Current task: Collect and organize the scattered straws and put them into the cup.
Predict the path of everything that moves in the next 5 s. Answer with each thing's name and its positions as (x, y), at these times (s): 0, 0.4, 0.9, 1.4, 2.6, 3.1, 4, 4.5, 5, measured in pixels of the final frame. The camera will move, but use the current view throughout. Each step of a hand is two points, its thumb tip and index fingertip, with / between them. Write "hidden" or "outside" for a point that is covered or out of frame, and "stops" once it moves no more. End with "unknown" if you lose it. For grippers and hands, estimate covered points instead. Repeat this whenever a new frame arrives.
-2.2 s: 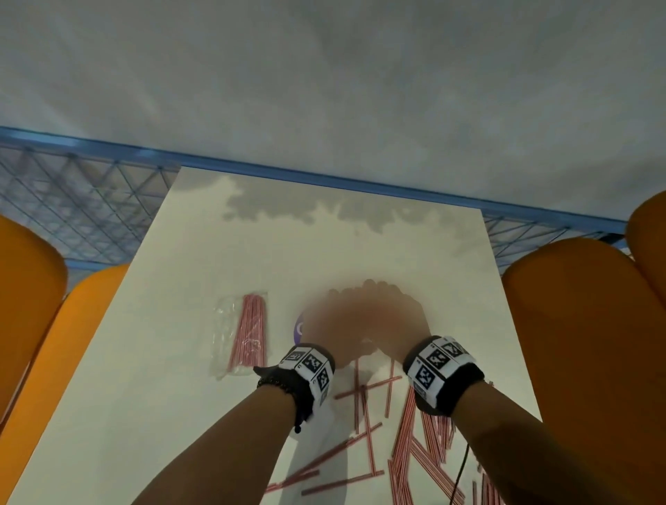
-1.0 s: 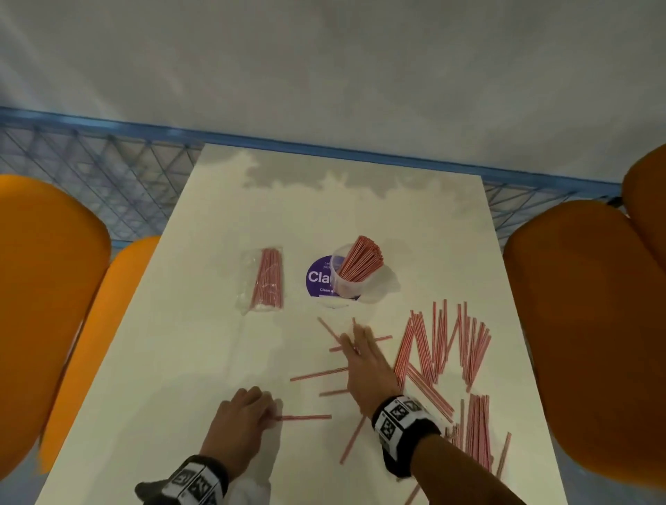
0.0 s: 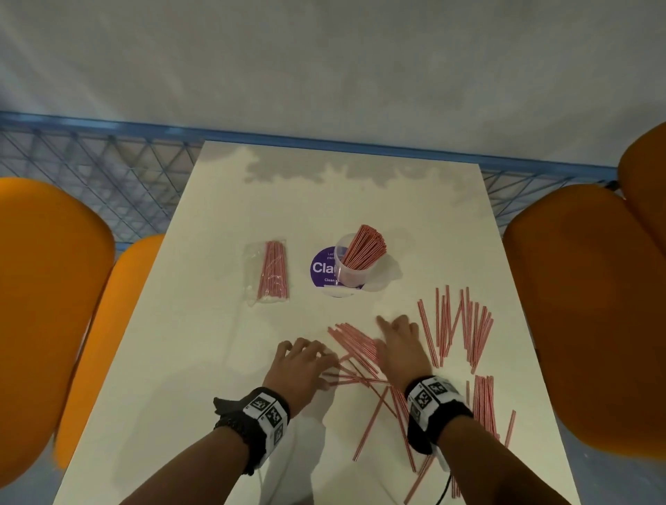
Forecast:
bunch of red straws: (359, 356) (365, 372) (352, 364) (348, 379) (334, 380) (340, 386) (348, 338) (341, 335) (345, 265)
left hand: (321, 401)/(333, 372) (338, 393)/(336, 330) (307, 357)/(314, 353) (324, 374)/(330, 367) (311, 384)/(330, 360) (320, 386)/(321, 372) (326, 354)/(328, 343) (332, 348)/(316, 345) (289, 296)/(339, 319)
right hand: (377, 341)/(379, 315) (382, 394)/(411, 359) (423, 384)/(425, 385) (370, 366)/(363, 371) (340, 390)/(340, 368) (343, 396)/(338, 372) (342, 344)/(343, 338) (340, 328)/(362, 337) (297, 242)/(337, 299)

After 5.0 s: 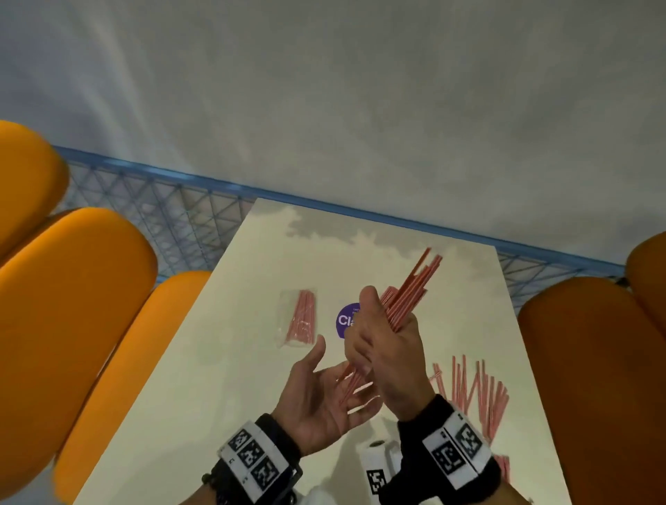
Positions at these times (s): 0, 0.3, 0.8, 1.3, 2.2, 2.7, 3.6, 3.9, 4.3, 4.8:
bunch of red straws: (395, 312) (347, 357) (363, 377) (384, 348) hidden hidden hidden hidden hidden hidden
bunch of red straws: (503, 469) (503, 469) (503, 469) (503, 469) (503, 469) (503, 469) (504, 480) (495, 472) (486, 445) (502, 441)
left hand: (332, 337)/(372, 364) (326, 333)/(367, 349) (375, 410)/(346, 411) (389, 362)/(370, 359) (398, 332)/(373, 280) outside/(392, 435) (418, 443)/(408, 435) (422, 436)/(418, 449) (443, 447)/(432, 457) (452, 440)/(452, 439)
right hand: (359, 290)/(382, 340) (318, 320)/(329, 356) (369, 326)/(369, 370) (392, 314)/(407, 337) (396, 288)/(400, 275) outside (441, 475)/(455, 453) (453, 459)/(463, 453) (441, 457)/(445, 446) (451, 441)/(444, 443)

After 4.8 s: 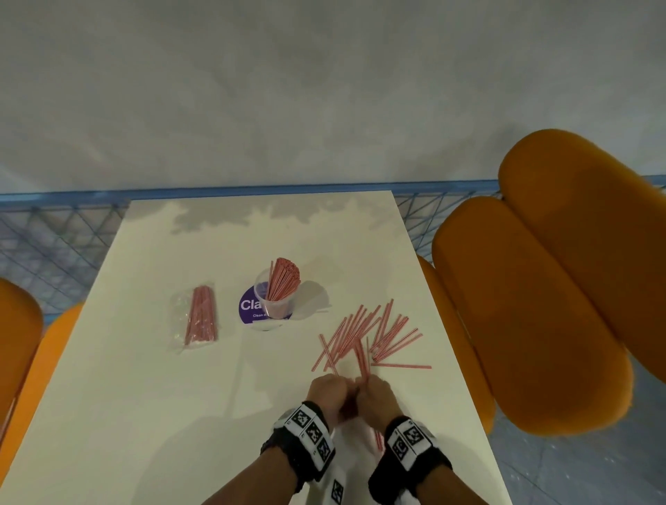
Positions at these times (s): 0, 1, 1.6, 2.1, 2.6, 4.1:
bunch of red straws: (366, 380) (297, 278) (230, 311) (223, 266) hidden hidden
bunch of red straws: (369, 336) (369, 336) (369, 336) (369, 336) (369, 336) (360, 321)
left hand: (357, 386)/(358, 385) (281, 313)/(320, 337) (261, 307)/(305, 340) (245, 278)/(256, 305) (290, 299)/(262, 266) (330, 329)/(325, 330)
right hand: (361, 387)/(358, 390) (312, 281)/(333, 321) (274, 282)/(282, 334) (268, 251)/(284, 275) (298, 249)/(300, 253) (413, 345)/(413, 348)

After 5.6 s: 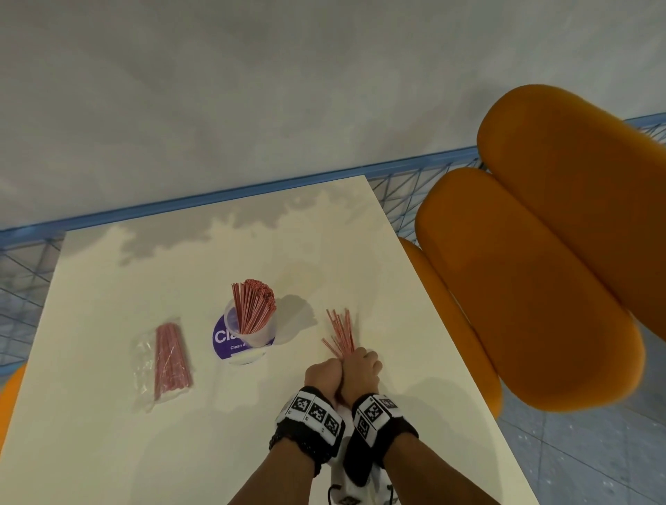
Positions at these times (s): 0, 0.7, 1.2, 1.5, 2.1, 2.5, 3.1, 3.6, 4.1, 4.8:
bunch of red straws: (341, 344) (399, 353) (383, 350) (346, 354) (331, 362) (326, 363) (310, 388) (269, 389) (229, 374) (200, 457)
single red straw: hidden (351, 372) (330, 378) (331, 388) (304, 449) (253, 406) (246, 379) hidden hidden hidden
left hand: (343, 371)/(350, 370) (336, 358)/(344, 348) (310, 394)/(314, 383) (318, 404)/(330, 399) (336, 433)/(325, 449) (238, 441)/(249, 449) (249, 389)/(253, 416) (268, 402)/(278, 420) (225, 380)/(273, 403) (249, 471)/(240, 477)
right hand: (344, 369)/(354, 357) (387, 344)/(393, 365) (367, 345)/(373, 363) (331, 346)/(331, 374) (325, 340)/(329, 372) (322, 333)/(331, 367) (307, 347)/(316, 389) (254, 362)/(268, 391) (224, 337)/(248, 393) (218, 369)/(237, 420)

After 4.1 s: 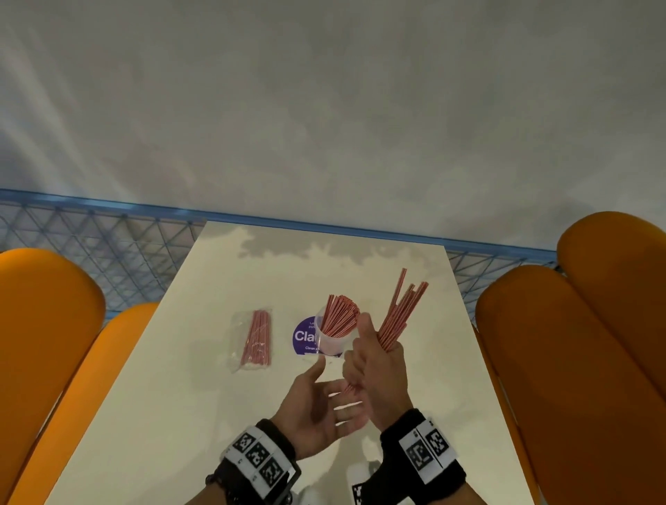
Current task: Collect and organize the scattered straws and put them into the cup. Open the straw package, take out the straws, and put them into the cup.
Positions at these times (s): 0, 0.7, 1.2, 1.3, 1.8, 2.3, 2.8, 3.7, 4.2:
bunch of red straws: (393, 325) (348, 382) (349, 355) (347, 319) hidden hidden hidden hidden hidden
clear plastic straw bag: (252, 339) (252, 339) (252, 339) (252, 339) (252, 339) (254, 340) (278, 377) (312, 383) (313, 372)
pack of red straws: (257, 338) (257, 338) (257, 338) (257, 338) (257, 338) (261, 338) (278, 378) (320, 401) (315, 413)
left hand: (327, 357)/(360, 387) (341, 426)/(336, 426) (349, 370)/(329, 351) (346, 350)/(318, 309) (346, 342)/(324, 297) (254, 332)/(226, 340) (276, 373)/(270, 374) (276, 399)/(268, 320) (305, 300)/(288, 314)
right hand: (358, 316)/(366, 360) (342, 339)/(344, 382) (357, 319)/(373, 339) (357, 293)/(370, 312) (334, 317)/(334, 324) (278, 409)/(293, 413) (273, 366)/(278, 372) (327, 360)/(302, 368) (343, 399)/(335, 387)

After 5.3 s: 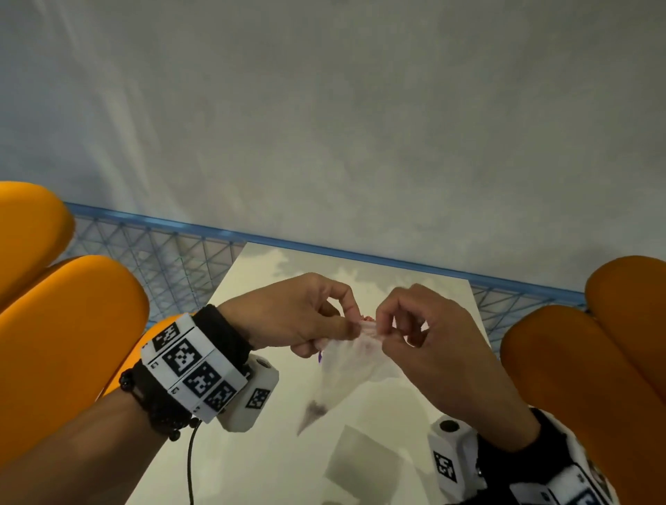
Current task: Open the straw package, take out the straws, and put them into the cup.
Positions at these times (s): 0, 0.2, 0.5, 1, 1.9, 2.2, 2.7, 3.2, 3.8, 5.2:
clear plastic straw bag: (343, 373) (344, 371) (319, 335) (265, 297) (344, 249) (353, 260) (353, 261) (361, 258) (384, 246) (298, 449)
pack of red straws: (313, 414) (332, 407) (279, 364) (208, 306) (331, 225) (350, 300) (354, 334) (343, 345) (363, 347) (436, 442)
left hand: (364, 330)/(355, 332) (356, 314)/(353, 315) (289, 314)/(282, 350) (212, 271)/(223, 268) (351, 100)/(351, 132) (363, 122)/(400, 160) (397, 138)/(407, 160) (404, 114)/(404, 148) (434, 307)/(380, 287) outside/(317, 459)
right hand: (383, 334)/(376, 334) (361, 336)/(353, 360) (324, 298)/(292, 298) (336, 295)/(304, 278) (371, 328)/(363, 311) (369, 329)/(362, 311) (361, 331)/(340, 321) (350, 339)/(329, 321) (360, 331)/(347, 327) (459, 424)/(453, 469)

